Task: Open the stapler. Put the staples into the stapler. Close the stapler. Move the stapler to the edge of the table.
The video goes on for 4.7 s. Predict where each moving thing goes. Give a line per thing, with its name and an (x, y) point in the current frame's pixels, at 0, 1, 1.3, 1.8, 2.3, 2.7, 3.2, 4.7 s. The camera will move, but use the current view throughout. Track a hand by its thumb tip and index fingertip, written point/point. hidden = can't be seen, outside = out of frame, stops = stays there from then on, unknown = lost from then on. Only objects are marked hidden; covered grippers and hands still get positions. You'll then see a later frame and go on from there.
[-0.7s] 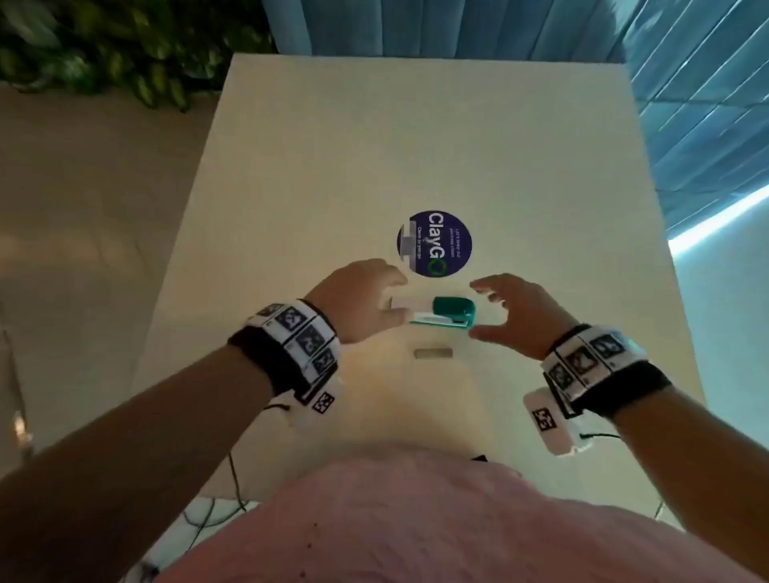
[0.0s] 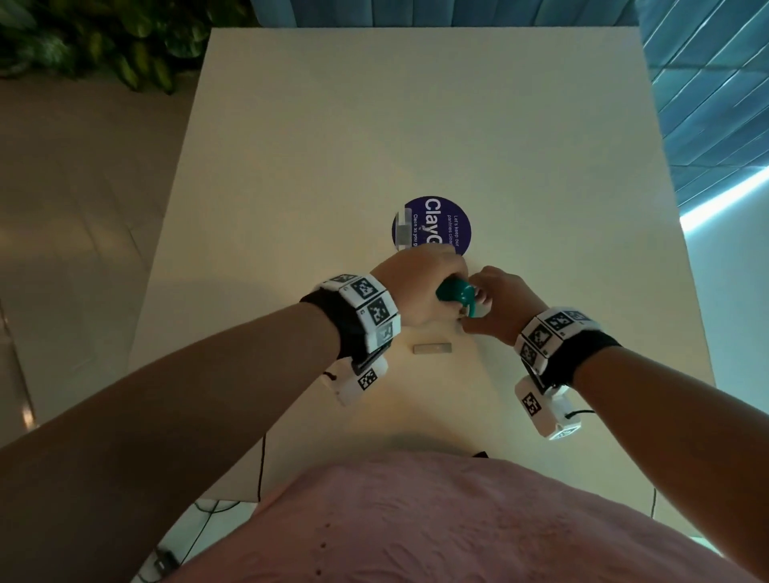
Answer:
teal and white stapler: (455, 295) (390, 305) (390, 304) (388, 304) (390, 304) (389, 304) (387, 305) (448, 302)
strip of metal staples: (431, 349) (431, 349) (431, 349) (442, 336) (455, 304) (457, 302) (451, 305) hidden
left hand: (460, 312)/(460, 285) (320, 317)/(325, 299) (321, 317)/(325, 298) (321, 321)/(325, 300) (319, 318)/(325, 299) (319, 318)/(326, 299) (319, 319)/(327, 301) (449, 314)/(452, 289)
right hand: (462, 327)/(462, 300) (459, 323)/(459, 291) (432, 361)/(423, 344) (438, 343)/(431, 335) (448, 308)/(441, 300) (449, 306)/(444, 300) (441, 300)/(434, 301) (455, 319)/(453, 297)

